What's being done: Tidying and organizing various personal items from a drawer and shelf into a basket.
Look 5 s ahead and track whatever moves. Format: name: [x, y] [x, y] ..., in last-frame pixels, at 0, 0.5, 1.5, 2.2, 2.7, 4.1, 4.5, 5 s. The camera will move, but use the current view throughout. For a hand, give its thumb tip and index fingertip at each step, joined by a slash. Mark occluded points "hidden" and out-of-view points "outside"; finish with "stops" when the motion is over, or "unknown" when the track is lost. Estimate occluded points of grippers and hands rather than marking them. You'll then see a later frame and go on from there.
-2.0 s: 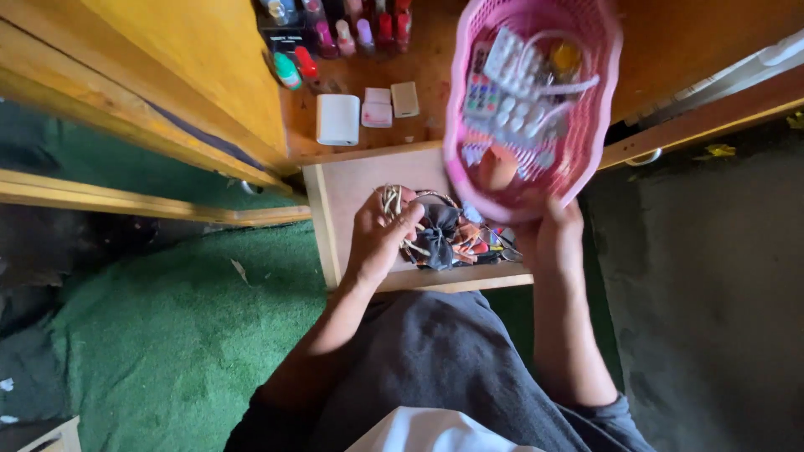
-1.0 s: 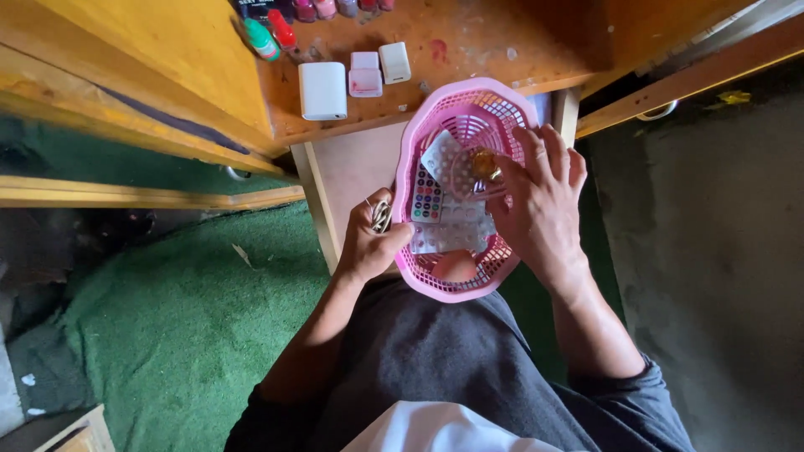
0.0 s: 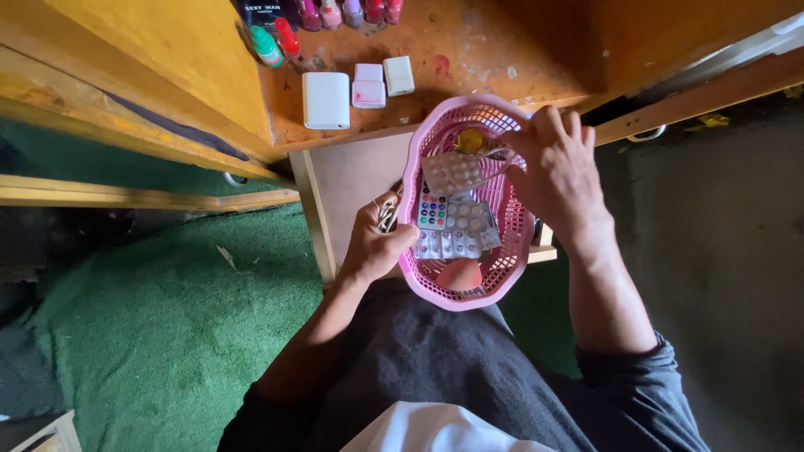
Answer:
pink plastic basket: [470, 201] [472, 202] [474, 201] [486, 204] [480, 210] [479, 200] [491, 208] [491, 203]
coiled beige USB cable: [387, 216] [390, 211] [392, 208] [402, 207] [398, 212] [394, 207] [404, 213] [403, 209]
blister pack of many small pills: [451, 173] [456, 170] [486, 169] [473, 213] [494, 163] [479, 144] [508, 134] [506, 140]
blister pack of large round pills: [470, 217] [473, 216] [470, 214] [474, 220] [477, 224] [492, 209] [480, 157] [480, 163]
long silver blister pack: [447, 245] [454, 243] [453, 242] [446, 247] [458, 247] [462, 239] [467, 244] [459, 240]
left hand: [422, 230]/[428, 216] [429, 227]/[433, 212] [431, 225]/[432, 211] [436, 230]/[436, 218] [433, 234]/[435, 223] [426, 227]/[430, 209] [443, 235]/[446, 220] [438, 232]/[442, 213]
right hand: [509, 172]/[505, 148] [492, 195]/[484, 177] [520, 179]/[515, 186] [467, 231]/[474, 188] [517, 176]/[519, 130] [519, 223]/[512, 204] [484, 175]/[494, 181] [482, 219]/[487, 213]

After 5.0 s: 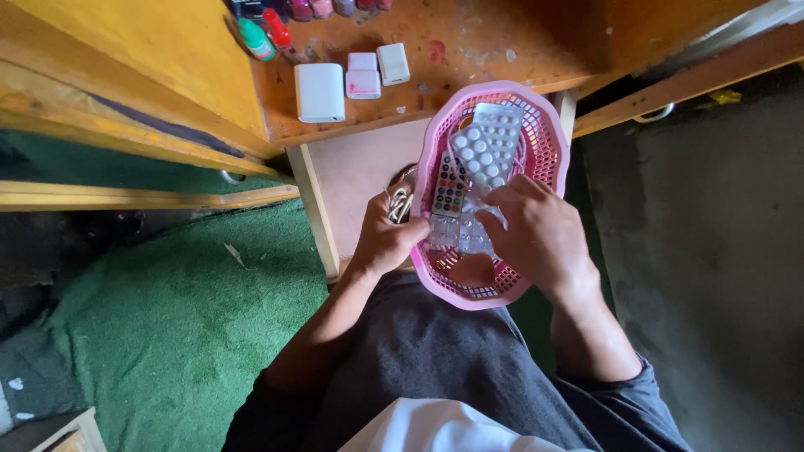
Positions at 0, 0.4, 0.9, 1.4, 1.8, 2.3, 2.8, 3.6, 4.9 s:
pink plastic basket: [489, 195] [491, 187] [487, 189] [490, 198] [489, 178] [485, 183] [482, 180] [490, 193] [477, 185]
peach makeup sponge: [471, 270] [478, 266] [476, 271] [479, 277] [478, 269] [477, 259] [476, 258] [455, 230] [457, 228]
blister pack of many small pills: [501, 129] [507, 121] [503, 126] [513, 125] [502, 111] [501, 115] [494, 113] [505, 120] [497, 113]
blister pack of large round pills: [476, 153] [483, 145] [479, 149] [485, 165] [469, 131] [468, 134] hidden hidden [455, 140]
small silver blister pack: [480, 205] [479, 203] [505, 199] [507, 149] [497, 148] [494, 151] hidden hidden hidden
long silver blister pack: [457, 234] [455, 232] [467, 241] [469, 248] [451, 225] [523, 148] [483, 147] [480, 151] [480, 166]
narrow silver blister strip: hidden hidden [508, 247] [508, 255] [500, 246] [491, 236] [475, 237] [497, 162] hidden
left hand: [436, 226]/[439, 206] [442, 218]/[447, 198] [437, 221]/[439, 197] [443, 228]/[446, 211] [437, 212]/[442, 192] [434, 215]/[439, 190] [432, 210]/[440, 183] [445, 221]/[448, 204] [434, 219]/[436, 198]
right hand: [481, 211]/[487, 204] [465, 219]/[491, 200] [510, 187]/[509, 173] [534, 144]/[534, 118] [452, 243]/[456, 214] [525, 154]/[533, 143] [489, 219]/[478, 210] [488, 164]/[491, 142] [493, 136]/[527, 105]

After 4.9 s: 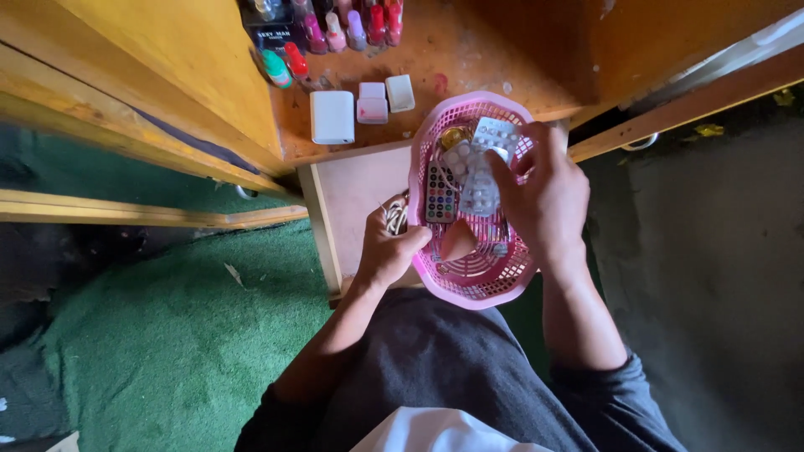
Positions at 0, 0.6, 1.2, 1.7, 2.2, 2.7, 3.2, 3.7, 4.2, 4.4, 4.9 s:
pink plastic basket: [477, 200] [473, 174] [466, 184] [462, 178] [462, 187] [487, 168] [483, 182] [490, 182] [489, 177] [486, 178] [461, 210]
coiled beige USB cable: [396, 217] [364, 187] [523, 207] [514, 217] [483, 180] [517, 182] [511, 198] [513, 197] [514, 197] [509, 198] [487, 223]
large white charger: [332, 117] [332, 117] [332, 117] [332, 117] [332, 117] [332, 117] [337, 111] [439, 218] [484, 268] [477, 248] [466, 142]
peach makeup sponge: [459, 240] [450, 221] hidden hidden hidden hidden [442, 232] [445, 245] [428, 221] [424, 214] [428, 193]
blister pack of many small pills: [496, 134] [501, 112] [496, 126] [495, 126] [494, 137] [522, 120] [516, 129] [516, 128] [522, 130] [519, 129] [489, 155]
blister pack of large round pills: [457, 158] [455, 134] [451, 144] [451, 143] [464, 134] [477, 124] hidden hidden hidden hidden hidden
long silver blister pack: [480, 183] [483, 156] [475, 157] [470, 159] [450, 154] [479, 161] [472, 165] stops
narrow silver blister strip: hidden hidden hidden hidden hidden [448, 180] [457, 209] [463, 213] [454, 199] [449, 195] hidden
left hand: [437, 231]/[440, 211] [395, 190]/[374, 177] [518, 236]/[528, 178] [515, 241]/[513, 196] [469, 202]/[462, 184] [481, 246]/[495, 225] [365, 119]/[330, 90] [440, 241]/[441, 181] [497, 290]/[491, 248] [484, 270]/[479, 234] [483, 160]/[462, 115]
right hand: [492, 156]/[523, 128] [517, 165]/[518, 138] [520, 183]/[525, 153] [519, 180]/[518, 154] [513, 186]/[512, 160] [543, 173]/[542, 147] [541, 182]/[537, 155] [543, 184]/[540, 155] [544, 183]/[545, 156] [540, 186]/[542, 156] [517, 201]/[504, 182]

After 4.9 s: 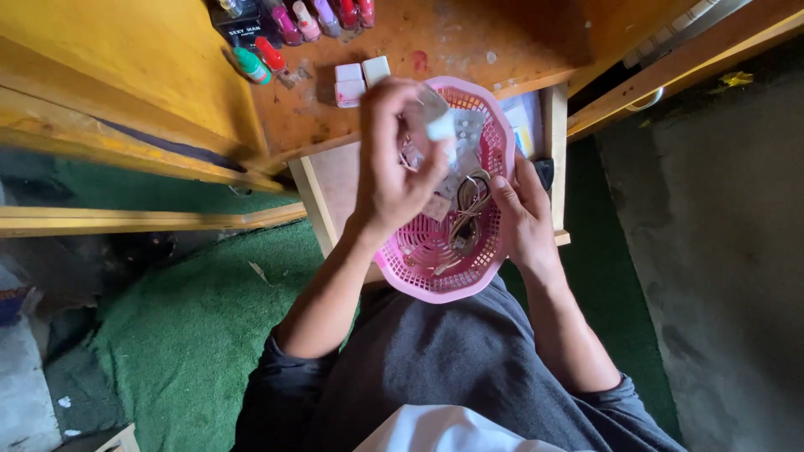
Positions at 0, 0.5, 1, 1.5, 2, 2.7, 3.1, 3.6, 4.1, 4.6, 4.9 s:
pink plastic basket: [442, 191] [451, 171] [457, 173] [455, 182] [456, 177] [461, 179] [467, 185] [453, 194] [420, 216] [372, 215] [361, 190]
coiled beige USB cable: [470, 202] [477, 186] [481, 188] [484, 194] [484, 190] [488, 192] [493, 198] [479, 207] [448, 226] [397, 220] [388, 196]
large white charger: [435, 119] [437, 209] [440, 210] [430, 228] [432, 229] [436, 227] [441, 233] [433, 243] [407, 261] [368, 254] [368, 224]
pale pink charger: [348, 85] [348, 85] [348, 85] [359, 86] [464, 168] [456, 173] [462, 181] [455, 196] [420, 213] [372, 212] [365, 193]
small off-white charger: [376, 70] [376, 70] [376, 70] [376, 70] [376, 70] [381, 75] [383, 77] [456, 150] [424, 181] [370, 185] [359, 170]
peach makeup sponge: [405, 176] [409, 155] [415, 151] [416, 160] [418, 160] [420, 158] [426, 164] [407, 186] [390, 206] [343, 209] [341, 190]
blister pack of many small pills: [466, 131] [472, 112] [478, 115] [475, 119] [475, 116] [481, 117] [488, 124] [480, 133] [436, 161] [377, 164] [365, 149]
left hand: [448, 136]/[422, 90] [450, 226]/[430, 195] [445, 220]/[433, 194] [359, 108]/[363, 61] [453, 194]/[482, 145] [396, 88]/[412, 88] [391, 90]/[388, 60] [451, 170]/[469, 136] [386, 198]/[373, 175] [338, 231]/[329, 215] [352, 212]/[339, 193]
right hand: [497, 176]/[487, 157] [500, 161]/[499, 136] [503, 165]/[504, 137] [518, 174]/[506, 153] [504, 167]/[503, 138] [521, 174]/[509, 151] [525, 178]/[515, 159] [502, 184]/[501, 152] [468, 210]/[465, 186] [409, 203]/[405, 186] [398, 185]/[399, 169]

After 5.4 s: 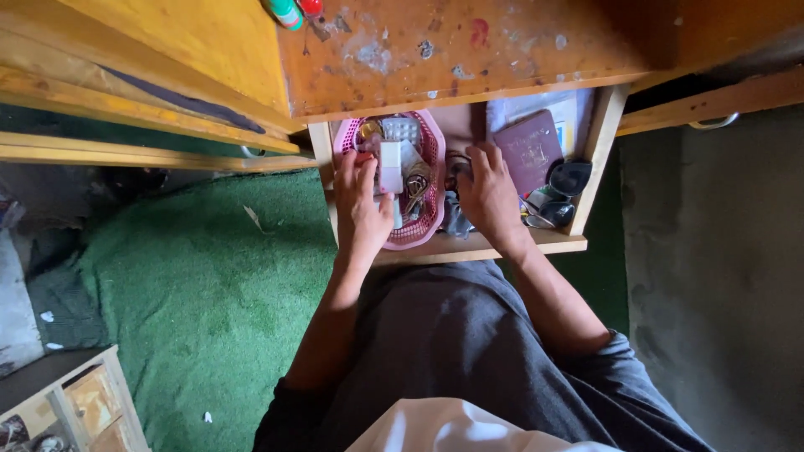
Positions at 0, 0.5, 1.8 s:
small off-white charger: [391, 153] [392, 152] [394, 136]
headband with black bow: [457, 207] [467, 190] [492, 186]
left hand: [387, 194]/[373, 162] [389, 190]/[378, 158] [404, 271]/[411, 262]
right hand: [461, 175]/[467, 150] [491, 165]/[489, 150] [510, 265]/[502, 253]

